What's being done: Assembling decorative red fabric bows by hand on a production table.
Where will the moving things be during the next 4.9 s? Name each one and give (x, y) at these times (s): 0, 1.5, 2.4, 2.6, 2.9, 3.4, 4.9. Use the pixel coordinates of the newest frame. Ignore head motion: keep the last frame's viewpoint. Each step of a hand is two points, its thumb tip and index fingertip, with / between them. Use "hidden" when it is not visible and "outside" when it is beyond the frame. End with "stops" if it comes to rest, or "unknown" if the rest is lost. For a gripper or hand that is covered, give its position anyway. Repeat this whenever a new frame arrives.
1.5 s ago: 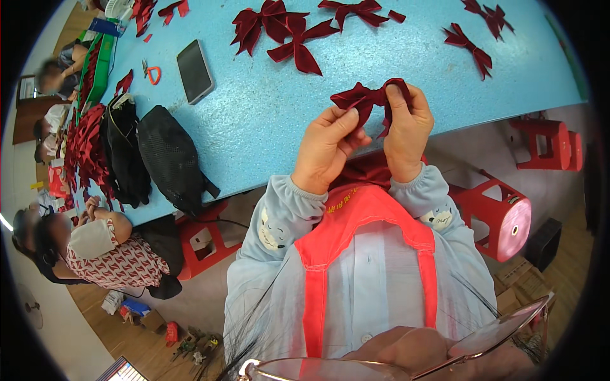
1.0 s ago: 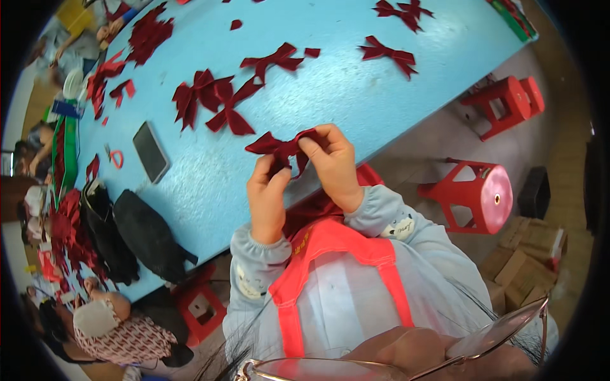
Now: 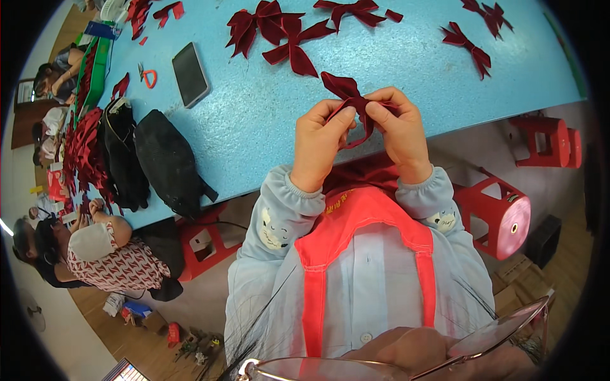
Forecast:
dark red velvet bow: (360, 104) (360, 116) (355, 110) (350, 110) (355, 119) (358, 117) (346, 112)
left hand: (350, 110)/(351, 110) (351, 122)/(349, 120) (347, 119)/(344, 116) (342, 118)/(340, 116) (346, 120)/(338, 109) (360, 125)/(350, 117) (338, 104)/(340, 109)
right hand: (371, 106)/(369, 98) (371, 115)/(368, 107) (370, 114)/(376, 115) (383, 102)/(386, 99) (375, 114)/(373, 107) (370, 103)/(370, 99) (362, 122)/(366, 112)

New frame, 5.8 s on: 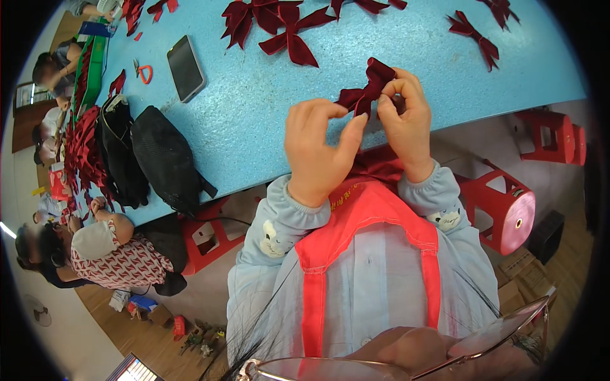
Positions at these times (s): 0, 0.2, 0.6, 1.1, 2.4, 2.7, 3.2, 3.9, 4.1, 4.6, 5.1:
dark red velvet bow: (370, 92) (371, 90) (363, 96) (363, 105) (363, 105) (358, 92) (369, 100) (358, 103) (359, 104) (367, 110) (373, 118)
left hand: (346, 107)/(336, 104) (361, 120)/(358, 114) (356, 102)/(357, 96) (352, 107)/(360, 98) (337, 98)/(341, 106) (353, 99)/(355, 96) (360, 109)/(361, 102) (355, 104)/(367, 104) (355, 104)/(365, 101) (371, 115)/(369, 103) (380, 121)/(379, 112)
right hand: (386, 99)/(389, 95) (388, 98)/(391, 94) (381, 105)/(384, 98) (378, 100)/(375, 89) (387, 98)/(385, 94) (388, 101)/(384, 83) (390, 102)/(387, 86) stops

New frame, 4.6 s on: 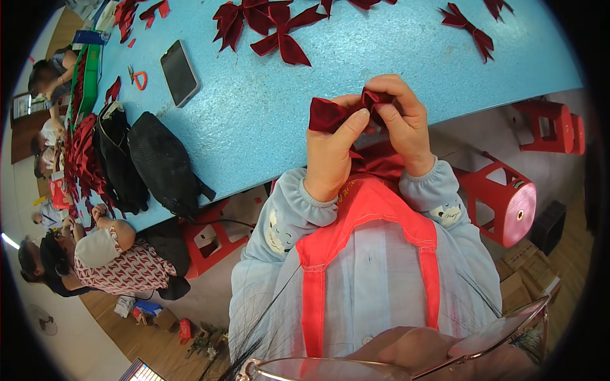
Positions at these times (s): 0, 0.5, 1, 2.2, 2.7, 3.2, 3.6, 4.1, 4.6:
dark red velvet bow: (360, 108) (366, 115) (370, 118) (371, 122) (371, 133) (372, 137) (384, 124) (378, 108) (357, 98)
left hand: (365, 113)/(363, 100) (374, 119)/(372, 109) (373, 123)/(369, 111) (382, 131)/(369, 117) (383, 139)/(367, 125) (384, 145)/(367, 131) (374, 126)/(366, 119) (344, 100)/(357, 105) (315, 95)/(323, 88)
right hand: (381, 98)/(375, 83) (383, 96)/(376, 86) (388, 100)/(386, 89) (388, 94)/(388, 90) (390, 103)/(395, 100) (391, 103)/(393, 100) (409, 94)/(409, 89) (401, 90)/(399, 84) (383, 93)/(376, 78)

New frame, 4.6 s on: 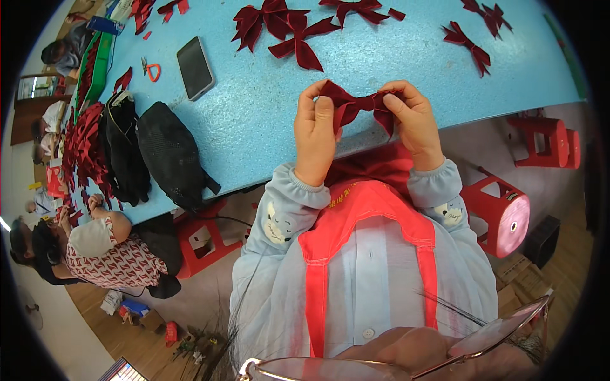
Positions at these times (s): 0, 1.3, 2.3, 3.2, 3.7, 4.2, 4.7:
left hand: (328, 97)/(334, 92) (340, 101)/(349, 94) (342, 124)/(344, 111) (350, 113)/(344, 103) (349, 107)/(346, 100) (348, 104)/(346, 98) (355, 102)/(352, 89)
right hand: (388, 100)/(382, 86) (377, 94)/(367, 87) (413, 104)/(412, 89) (395, 92)/(396, 84) (379, 100)/(376, 89) (371, 104)/(370, 95) (374, 102)/(374, 95)

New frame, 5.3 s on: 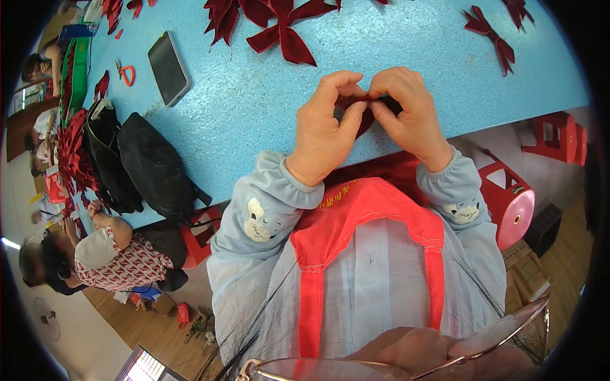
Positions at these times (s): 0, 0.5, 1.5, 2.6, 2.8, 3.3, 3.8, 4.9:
dark red velvet bow: (364, 103) (360, 103) (365, 108) (364, 110) (362, 109) (362, 107) (365, 109) (386, 102)
left hand: (360, 103)/(359, 80) (352, 103)/(350, 78) (350, 112)/(355, 99) (361, 118)/(348, 112) (358, 119)/(347, 112) (357, 117)/(350, 99) (356, 117)/(352, 90) (352, 97)/(357, 87)
right hand: (379, 101)/(382, 94) (377, 106)/(380, 98) (377, 113)/(381, 99) (379, 114)/(380, 103) (378, 114)/(379, 101) (379, 111)/(374, 99) (378, 114)/(375, 101) (390, 85)/(393, 74)

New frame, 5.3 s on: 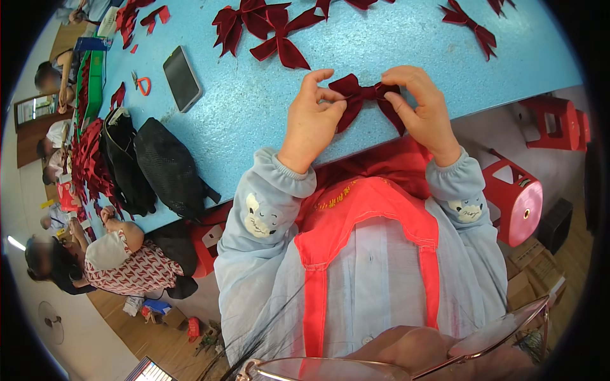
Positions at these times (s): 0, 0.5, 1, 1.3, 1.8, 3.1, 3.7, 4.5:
dark red velvet bow: (368, 92) (366, 103) (367, 103) (361, 96) (353, 105) (380, 86) (383, 94) (380, 71)
left hand: (348, 101)/(335, 81) (351, 108)/(356, 87) (345, 100)/(341, 85) (331, 96)/(338, 70) (335, 106)/(342, 75) (363, 83)/(362, 85) (381, 90)/(376, 82) (339, 84)/(341, 91)
right hand: (392, 96)/(390, 85) (393, 101)/(385, 96) (397, 103)/(387, 101) (407, 92)/(401, 73) (374, 97)/(361, 73) (387, 92)/(387, 81) (391, 74)/(388, 72) (418, 65)/(412, 65)

